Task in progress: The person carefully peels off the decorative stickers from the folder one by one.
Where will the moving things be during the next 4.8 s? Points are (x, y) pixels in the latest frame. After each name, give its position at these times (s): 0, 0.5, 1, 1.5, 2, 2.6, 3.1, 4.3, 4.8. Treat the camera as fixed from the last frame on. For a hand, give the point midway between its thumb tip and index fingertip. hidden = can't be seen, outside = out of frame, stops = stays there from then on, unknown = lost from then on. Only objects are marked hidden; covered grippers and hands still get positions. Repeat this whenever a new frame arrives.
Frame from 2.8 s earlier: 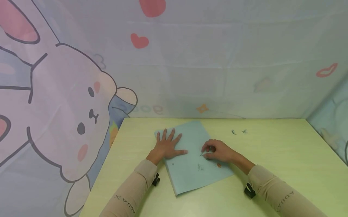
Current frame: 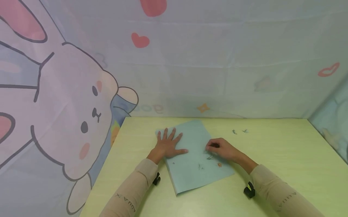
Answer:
small pale floral sticker: (207, 151) (208, 149) (215, 141) (225, 137) (237, 133) (243, 135) stops
right hand: (203, 147) (204, 144) (213, 137) (223, 133) (233, 130) (238, 131) stops

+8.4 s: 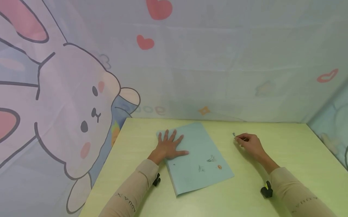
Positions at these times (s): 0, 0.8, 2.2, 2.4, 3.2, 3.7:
right hand: (231, 136) (212, 144) (209, 155) stops

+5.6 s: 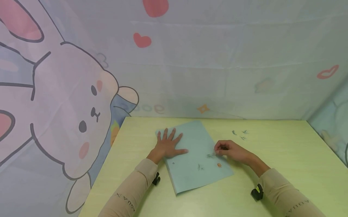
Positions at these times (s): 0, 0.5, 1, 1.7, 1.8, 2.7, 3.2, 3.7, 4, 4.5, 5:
green leafy flower sticker: (211, 156) (211, 154) (211, 155) (211, 148) (212, 145) (224, 134) (225, 137) (227, 138) stops
right hand: (212, 149) (212, 148) (212, 149) (213, 144) (214, 143) (224, 133) (226, 136) (227, 138) (227, 138) (227, 137) (222, 137)

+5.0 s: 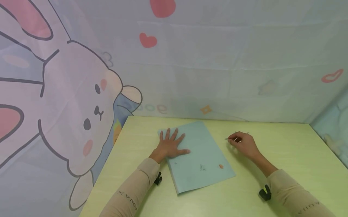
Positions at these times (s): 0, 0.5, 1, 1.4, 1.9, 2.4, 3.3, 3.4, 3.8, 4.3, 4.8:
right hand: (224, 138) (217, 142) (210, 148) (204, 154) (201, 158) (199, 163) (200, 165) (201, 164) (203, 164) (203, 162) (204, 161)

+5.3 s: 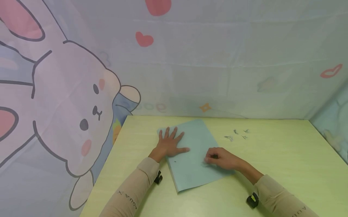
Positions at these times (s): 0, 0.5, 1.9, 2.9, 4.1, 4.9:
blue-green sprig sticker: (205, 162) (207, 155) (225, 142) (245, 140) (242, 142) (241, 142)
right hand: (203, 158) (205, 151) (223, 139) (241, 137) stops

